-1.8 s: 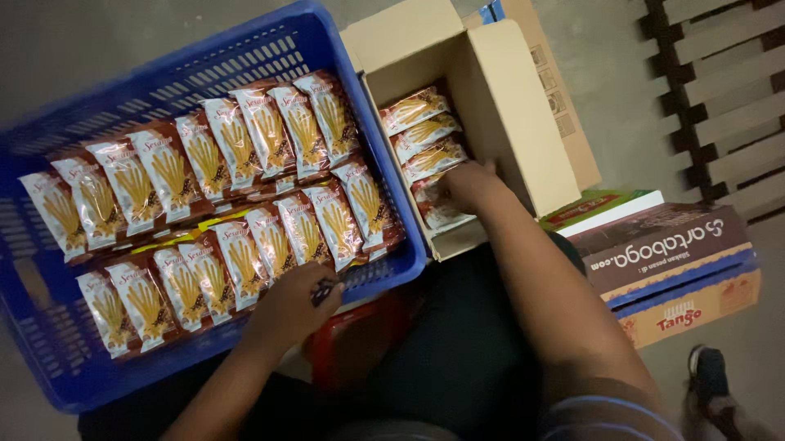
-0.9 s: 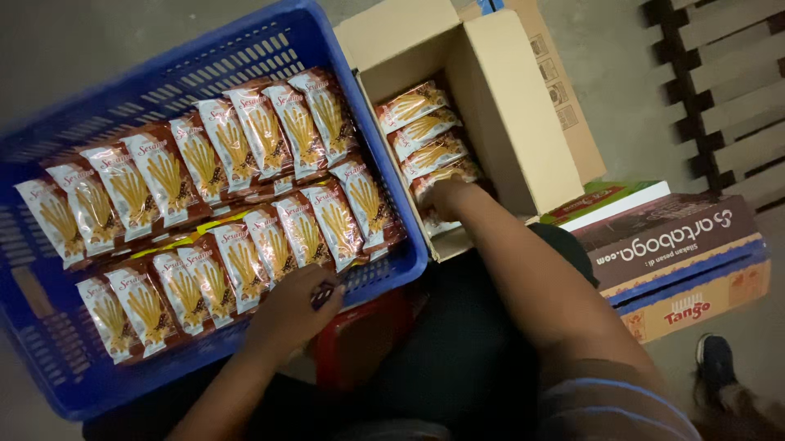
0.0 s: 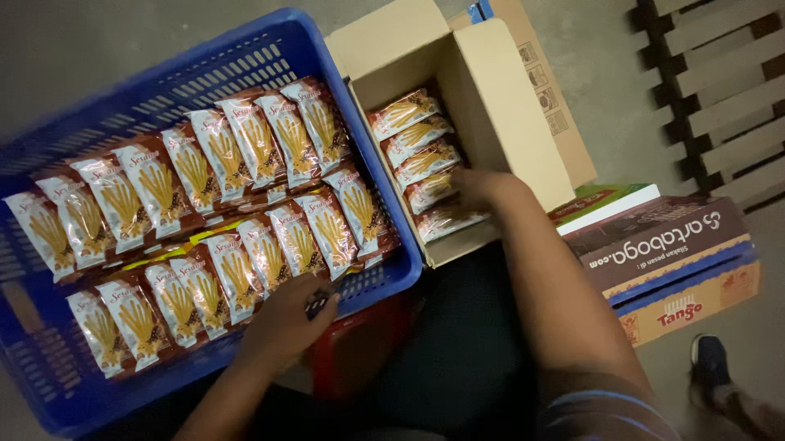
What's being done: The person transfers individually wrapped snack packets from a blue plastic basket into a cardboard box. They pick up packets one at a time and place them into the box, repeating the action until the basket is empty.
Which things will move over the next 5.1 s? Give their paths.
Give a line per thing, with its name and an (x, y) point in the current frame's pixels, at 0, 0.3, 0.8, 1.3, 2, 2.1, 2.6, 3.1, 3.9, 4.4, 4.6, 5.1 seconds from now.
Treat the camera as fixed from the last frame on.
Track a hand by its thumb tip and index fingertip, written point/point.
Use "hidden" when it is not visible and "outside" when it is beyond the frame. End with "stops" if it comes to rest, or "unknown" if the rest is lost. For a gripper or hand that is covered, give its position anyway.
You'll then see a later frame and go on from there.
brown and white snack packet: (359, 211) (359, 211) (359, 211) (359, 211) (359, 211) (359, 211) (358, 212) (344, 226) (463, 214) (438, 192) (430, 184) (431, 191)
left hand: (335, 298)/(335, 299) (335, 301)/(334, 298) (338, 299)/(336, 297) (338, 299)/(334, 297) (330, 304)/(331, 303) (331, 310)/(333, 304) (362, 249)/(353, 263) (316, 293)/(305, 277) (348, 360)/(336, 321) (351, 330)/(349, 305) (353, 327)/(350, 303) (351, 319)/(346, 291)
right hand: (457, 218)/(452, 190) (452, 224)/(439, 211) (442, 196)/(441, 176) (450, 227)/(423, 224) (435, 222)/(425, 203) (423, 262)/(420, 240) (446, 286)/(435, 272) (448, 286)/(433, 283) (493, 278)/(490, 235) (453, 197)/(447, 171) (451, 173)/(437, 174) (446, 189)/(423, 178)

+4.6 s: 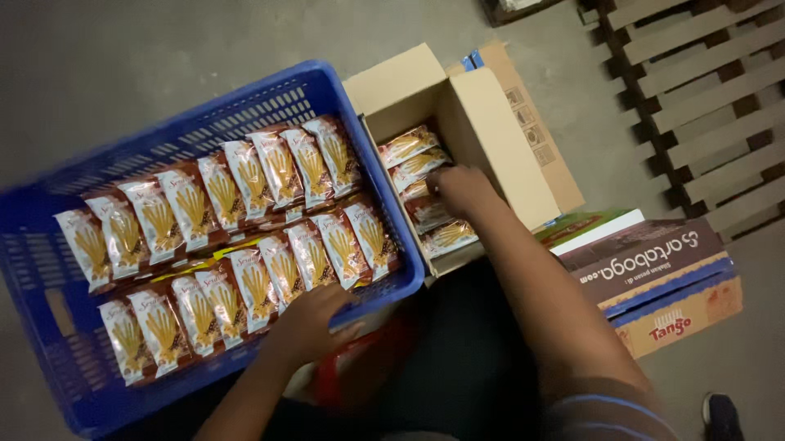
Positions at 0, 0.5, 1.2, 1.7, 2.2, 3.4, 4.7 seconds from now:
brown and white snack packet: (161, 331) (161, 331) (161, 331) (161, 331) (161, 331) (157, 325) (298, 301)
left hand: (360, 328)/(358, 307) (358, 321)/(354, 297) (358, 324)/(353, 299) (359, 321)/(356, 300) (359, 321)/(354, 301) (118, 346)/(117, 351) (261, 351)/(248, 329)
right hand: (448, 194)/(436, 195) (444, 210)/(423, 201) (438, 219)/(436, 226) (451, 232)/(413, 207) (433, 212)/(423, 196) (409, 232)/(410, 215) (297, 348)/(291, 303)

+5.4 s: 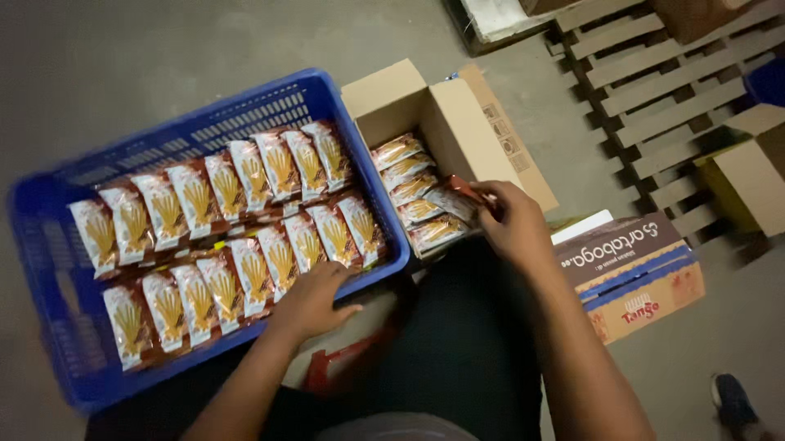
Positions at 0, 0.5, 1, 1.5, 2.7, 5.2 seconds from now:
brown and white snack packet: (459, 200) (405, 185) (404, 191) (406, 189) (403, 188) hidden
brown and white snack packet: (129, 325) (129, 325) (129, 325) (129, 325) (129, 325) (113, 321)
left hand: (358, 311)/(352, 277) (357, 306)/(355, 276) (356, 299)/(351, 276) (357, 302)/(351, 275) (354, 304)/(349, 274) (114, 332)/(108, 332)
right hand: (482, 206)/(471, 183) (425, 176)/(408, 178) (412, 196)/(395, 185) (392, 194)/(414, 166) (399, 168)/(417, 153) (421, 212)/(427, 197)

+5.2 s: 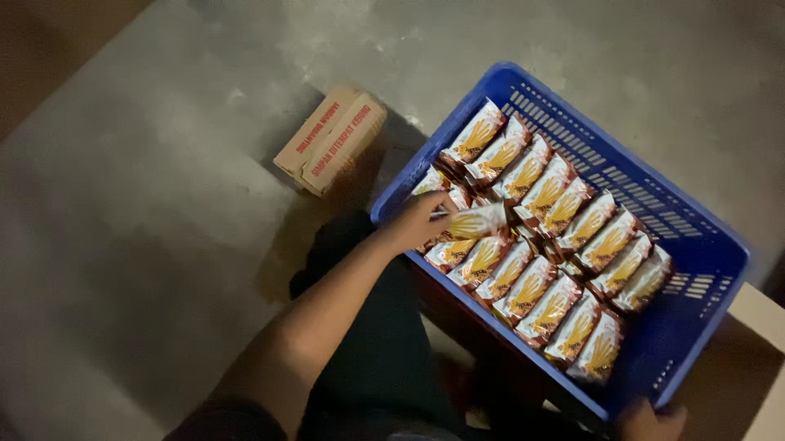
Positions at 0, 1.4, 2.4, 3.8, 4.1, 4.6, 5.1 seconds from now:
brown and white snack packet: (472, 222) (724, 383) (644, 343) (692, 361) stops
brown and white snack packet: (481, 261) (481, 261) (481, 261) (481, 261) (481, 261) (481, 261) (465, 235)
left hand: (452, 220)/(452, 217) (571, 402)/(588, 380) (580, 406)/(587, 379) (587, 402)/(587, 384) (562, 361)/(562, 358) (451, 235)/(440, 230) (436, 249)/(434, 252)
right hand: (640, 399)/(658, 399) (747, 426)/(748, 402) (640, 329)/(675, 339) (622, 402)/(643, 393) (624, 403)/(647, 398) (629, 412)/(644, 410) (633, 419)/(646, 417)

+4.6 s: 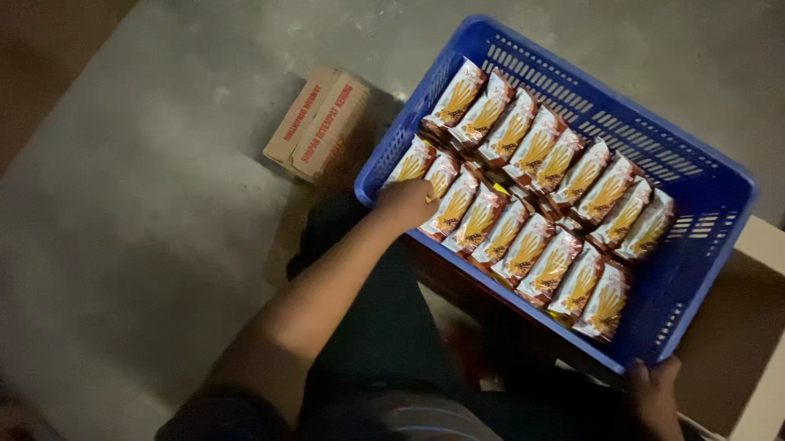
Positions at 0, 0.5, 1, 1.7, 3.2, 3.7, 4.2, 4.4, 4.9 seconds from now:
brown and white snack packet: (453, 202) (456, 203) (477, 190) (649, 381) (696, 272) (690, 275) stops
left hand: (439, 203)/(429, 199) (428, 219)/(426, 223) (464, 195)/(455, 191) (632, 405)/(641, 366) (601, 363)/(600, 342) stops
right hand: (639, 361)/(655, 358) (645, 368)/(658, 364) (637, 361)/(654, 354) (649, 403)/(667, 382) (723, 293)/(720, 278) (700, 275)/(693, 272) (683, 265)/(706, 273) (664, 258)/(717, 278) (664, 261)/(709, 278)

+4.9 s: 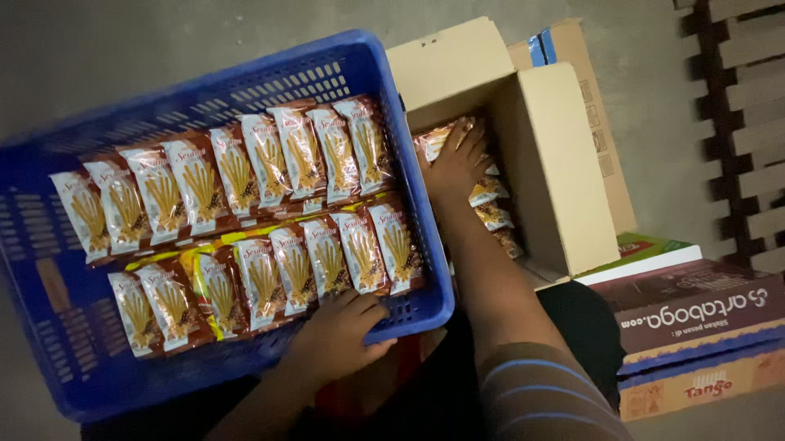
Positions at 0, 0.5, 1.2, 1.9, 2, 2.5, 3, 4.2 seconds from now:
brown and white snack packet: (119, 202) (119, 202) (119, 202) (119, 202) (119, 202) (121, 200) (92, 314) (468, 342)
left hand: (390, 341)/(383, 320) (390, 343)/(386, 318) (363, 350)/(354, 353) (119, 328)/(123, 319) (114, 300)/(120, 297) (126, 235)/(127, 244) (89, 345)/(83, 349) outside/(350, 410)
right hand: (418, 144)/(465, 120) (427, 165)/(454, 126) (439, 259)/(453, 229) (378, 306)/(381, 297) (382, 301)/(384, 293) (390, 291)/(395, 290) (372, 297)/(378, 289) (470, 363)/(499, 319)

